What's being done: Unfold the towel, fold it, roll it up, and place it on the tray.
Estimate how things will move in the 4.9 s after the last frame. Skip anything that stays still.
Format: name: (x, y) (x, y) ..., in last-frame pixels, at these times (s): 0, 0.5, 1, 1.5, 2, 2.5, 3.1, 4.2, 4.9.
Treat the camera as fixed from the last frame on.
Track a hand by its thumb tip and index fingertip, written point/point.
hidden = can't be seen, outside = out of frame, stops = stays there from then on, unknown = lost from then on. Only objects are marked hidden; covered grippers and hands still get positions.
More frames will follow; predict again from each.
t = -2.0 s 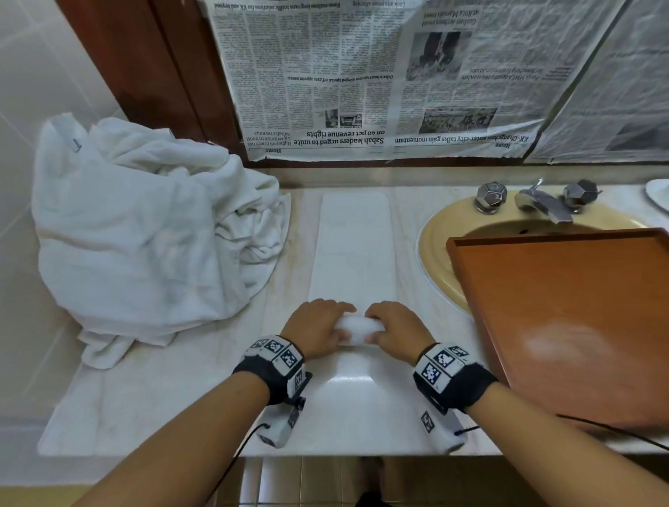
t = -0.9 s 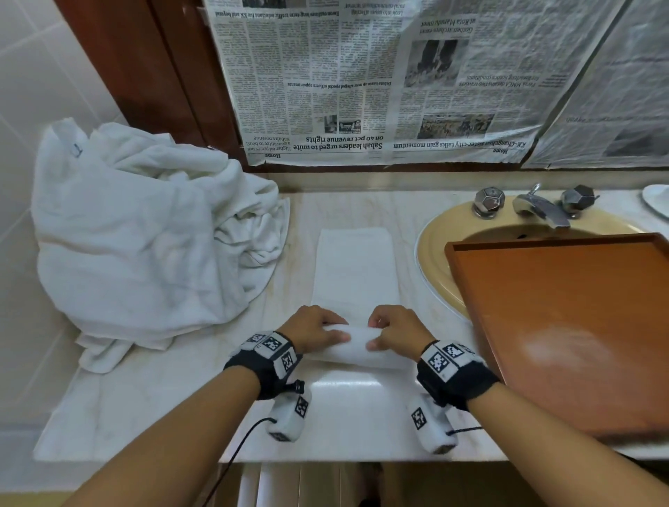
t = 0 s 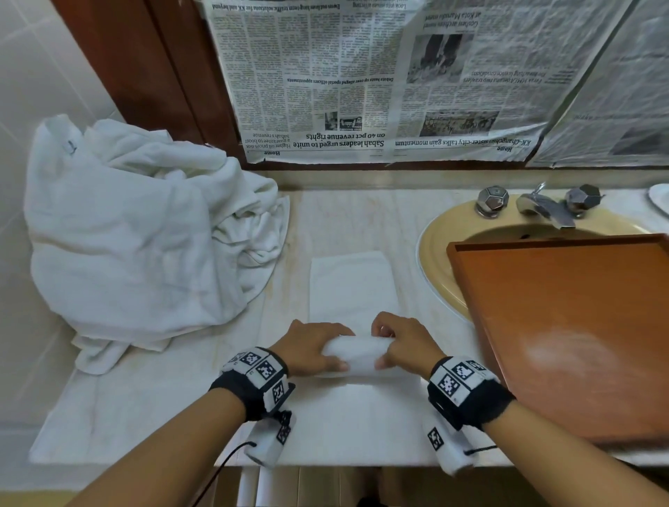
white hand towel: (355, 329) (358, 312) (362, 341) (360, 328) (363, 344) (358, 344) (359, 368) (440, 383) outside
left hand: (351, 363)/(355, 333) (356, 359)/(357, 333) (363, 351)/(360, 332) (360, 362)/(354, 328) (362, 353)/(359, 326) (361, 379)/(352, 318) (362, 397)/(348, 348) (381, 380)/(365, 330) (489, 303)/(459, 282)
right hand: (378, 364)/(376, 338) (369, 356)/(371, 332) (374, 356)/(372, 335) (369, 356)/(374, 333) (377, 356)/(379, 332) (366, 363)/(370, 327) (365, 396)/(365, 349) (446, 422)/(461, 376) outside

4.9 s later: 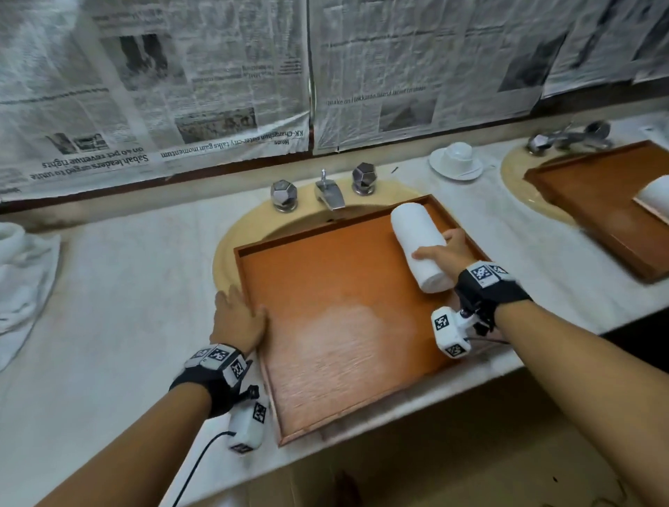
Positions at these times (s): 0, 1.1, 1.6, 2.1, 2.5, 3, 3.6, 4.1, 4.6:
white hand towel: (420, 247) (444, 223) (441, 219) (440, 220) (439, 221) (441, 218) (437, 219) (426, 230) hidden
left hand: (263, 304)/(238, 289) (257, 317)/(241, 301) (259, 317)/(241, 297) (265, 308)/(241, 294) (263, 314)/(238, 292) (262, 315)/(239, 294) (265, 312)/(239, 291) (227, 337)/(220, 322) outside
right hand: (414, 252)/(441, 237) (436, 244)/(460, 225) (433, 244)/(461, 216) (434, 244)/(462, 216) (446, 251)/(454, 219) (437, 242)/(462, 203) (436, 251)/(450, 204) (302, 282)/(315, 249) (90, 363)/(108, 324)

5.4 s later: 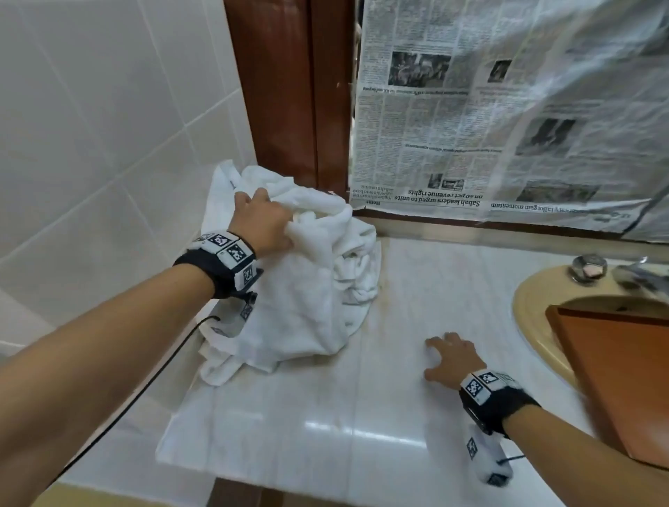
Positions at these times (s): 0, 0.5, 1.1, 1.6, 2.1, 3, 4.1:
white hand towel with label: (298, 267) (302, 206) (496, 119) (503, 200) (462, 219) (443, 339) (447, 373)
left hand: (292, 237)/(288, 222) (302, 56)/(289, 43) (405, 57)/(383, 76) (400, 10)/(400, 21) (335, 92)/(330, 119) (389, 359)/(355, 359) (369, 409)/(359, 421)
right hand: (423, 371)/(429, 340) (319, 123)/(333, 53) outside (552, 163)/(560, 161) (546, 200)/(569, 215) (508, 377)/(515, 384) (532, 433)/(545, 438)

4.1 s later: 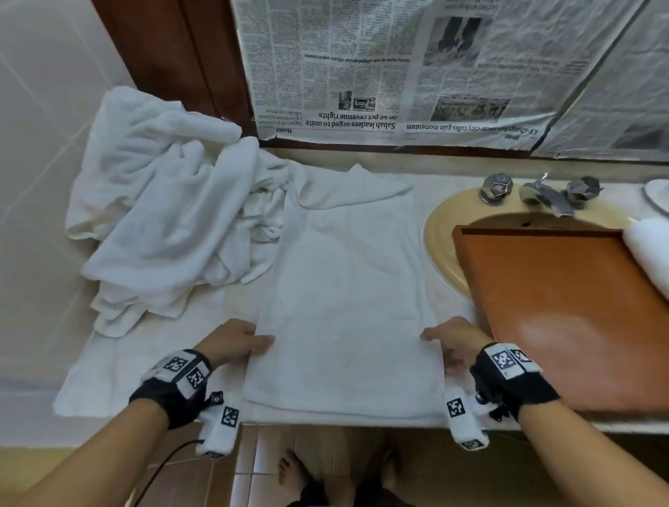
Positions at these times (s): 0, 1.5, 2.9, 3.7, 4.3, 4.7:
white hand towel with label: (350, 298) (354, 303) (355, 263) (351, 286) (353, 298) (348, 302)
left hand: (274, 339)/(262, 351) (289, 250)/(280, 256) (325, 247)/(325, 218) (298, 235)/(286, 214) (318, 272)/(311, 252) (307, 299)/(307, 272)
right hand: (424, 341)/(435, 343) (411, 253)/(421, 247) (378, 234)/(381, 215) (381, 263)/(387, 234) (386, 283)/(397, 255) (378, 294)/(393, 265)

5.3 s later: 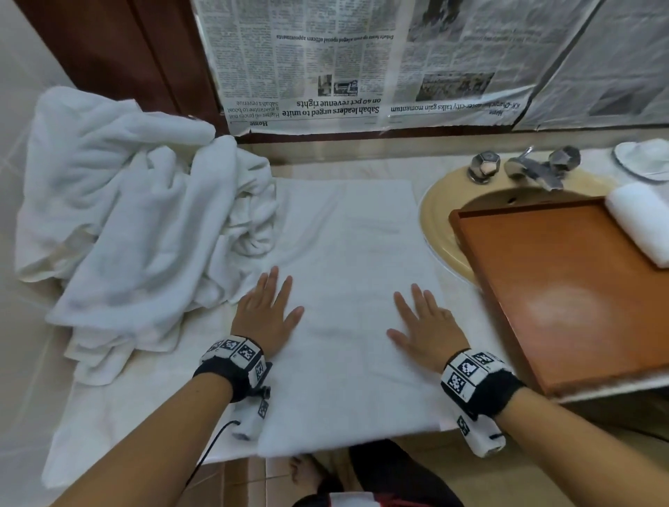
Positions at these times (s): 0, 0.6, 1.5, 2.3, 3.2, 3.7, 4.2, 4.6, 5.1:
white hand towel with label: (345, 308) (370, 303) (353, 287) (355, 274) (357, 293) (358, 270) (358, 268) (361, 260) (361, 258)
left hand: (301, 306)/(288, 275) (355, 268)/(341, 257) (446, 277)/(421, 268) (411, 246)/(410, 255) (334, 291)/(324, 300) (323, 231)/(313, 246) (308, 227)/(306, 237) (314, 210)/(308, 222) (317, 205)/(310, 210)
right hand: (389, 328)/(398, 292) (411, 227)/(416, 236) (399, 195)/(398, 189) (413, 156)/(418, 152) (350, 221)/(349, 217) (361, 174)/(359, 170) (364, 168)/(363, 169) (361, 175)/(353, 161) (344, 216)/(329, 196)

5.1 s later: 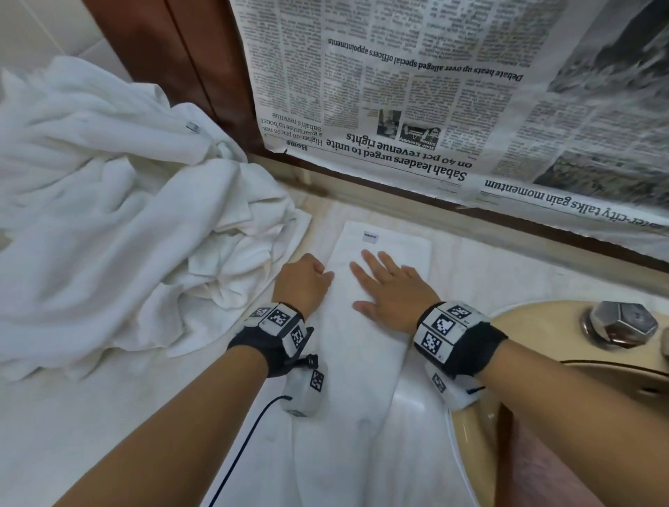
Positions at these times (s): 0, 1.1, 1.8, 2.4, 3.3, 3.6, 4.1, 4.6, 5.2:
white hand towel with label: (350, 366) (325, 436) (299, 441) (304, 450) (324, 397) (326, 393) (328, 393) (324, 395) (304, 417)
left hand: (330, 270)/(320, 271) (298, 495)/(290, 459) outside (239, 411)/(240, 428) (299, 310)/(291, 313) (320, 299)/(304, 302) (330, 281)/(332, 259) (352, 326)/(358, 284) (325, 337)/(323, 294)
right hand: (354, 300)/(353, 262) (338, 369)/(349, 321) (334, 359)/(345, 312) (333, 372)/(353, 328) (353, 336)/(366, 297) (352, 340)/(365, 296) (352, 344)/(365, 297) (351, 345)/(365, 297) (316, 402)/(334, 343)

